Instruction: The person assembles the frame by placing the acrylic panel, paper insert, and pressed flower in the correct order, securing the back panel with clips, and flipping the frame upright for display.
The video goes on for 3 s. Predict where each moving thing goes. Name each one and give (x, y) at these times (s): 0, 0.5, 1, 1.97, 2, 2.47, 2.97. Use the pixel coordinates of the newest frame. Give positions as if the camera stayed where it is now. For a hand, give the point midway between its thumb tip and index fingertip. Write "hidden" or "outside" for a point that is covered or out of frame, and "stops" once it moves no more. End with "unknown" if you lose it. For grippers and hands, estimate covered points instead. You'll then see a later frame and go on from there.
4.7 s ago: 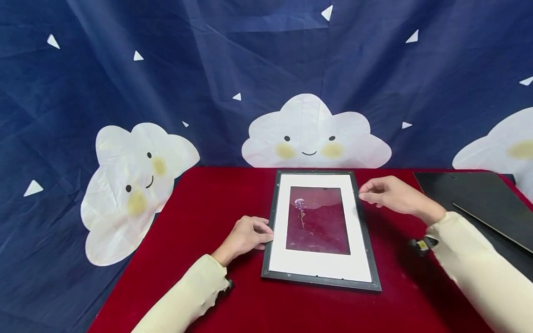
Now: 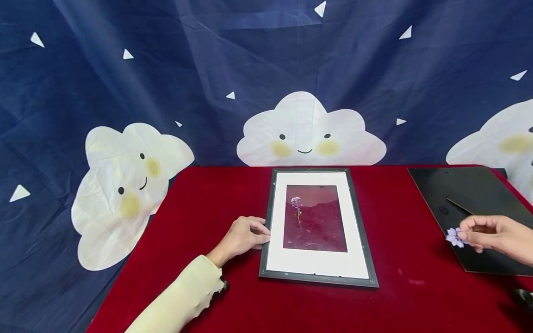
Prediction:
lavender pressed flower blossom: hidden (414, 215) (361, 200) (313, 212) stops

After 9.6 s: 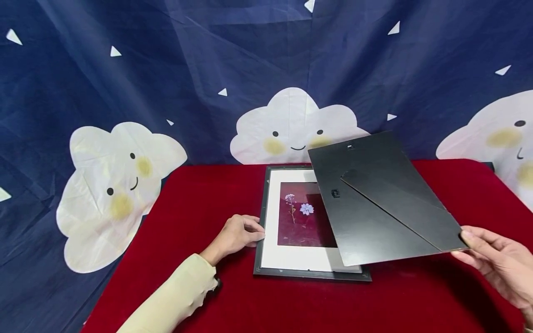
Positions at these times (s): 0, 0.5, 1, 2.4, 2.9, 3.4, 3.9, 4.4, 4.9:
black back panel with stand: (375, 197) (346, 201) (332, 205) (309, 212) stops
right hand: (463, 235) (419, 238) (395, 242) (360, 245) (357, 248) (357, 253) (353, 258) (359, 255) (344, 256)

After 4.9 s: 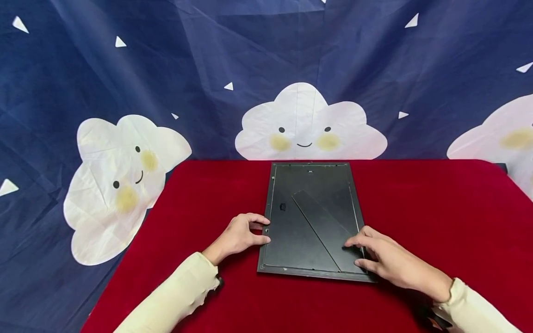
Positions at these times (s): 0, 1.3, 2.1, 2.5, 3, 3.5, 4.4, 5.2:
left hand: (268, 234) (267, 229) (273, 221) (299, 238) (311, 246) (309, 239) (307, 224) (282, 189)
right hand: (350, 257) (353, 254) (354, 255) (355, 254) (355, 255) (354, 255) (358, 249) (347, 194)

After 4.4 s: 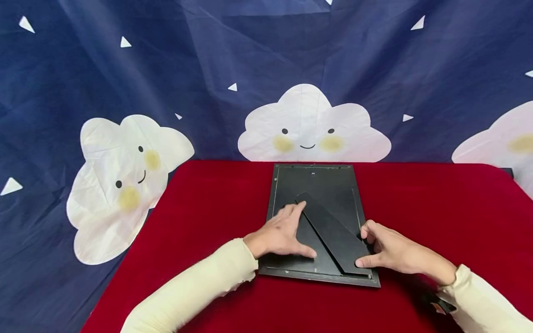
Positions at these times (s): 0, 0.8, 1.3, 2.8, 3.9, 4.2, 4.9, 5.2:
left hand: (309, 227) (284, 191) (285, 193) (296, 177) (290, 176) (275, 199) (274, 201) (272, 193)
right hand: (361, 253) (350, 197) (349, 199) (339, 179) (343, 179) unknown

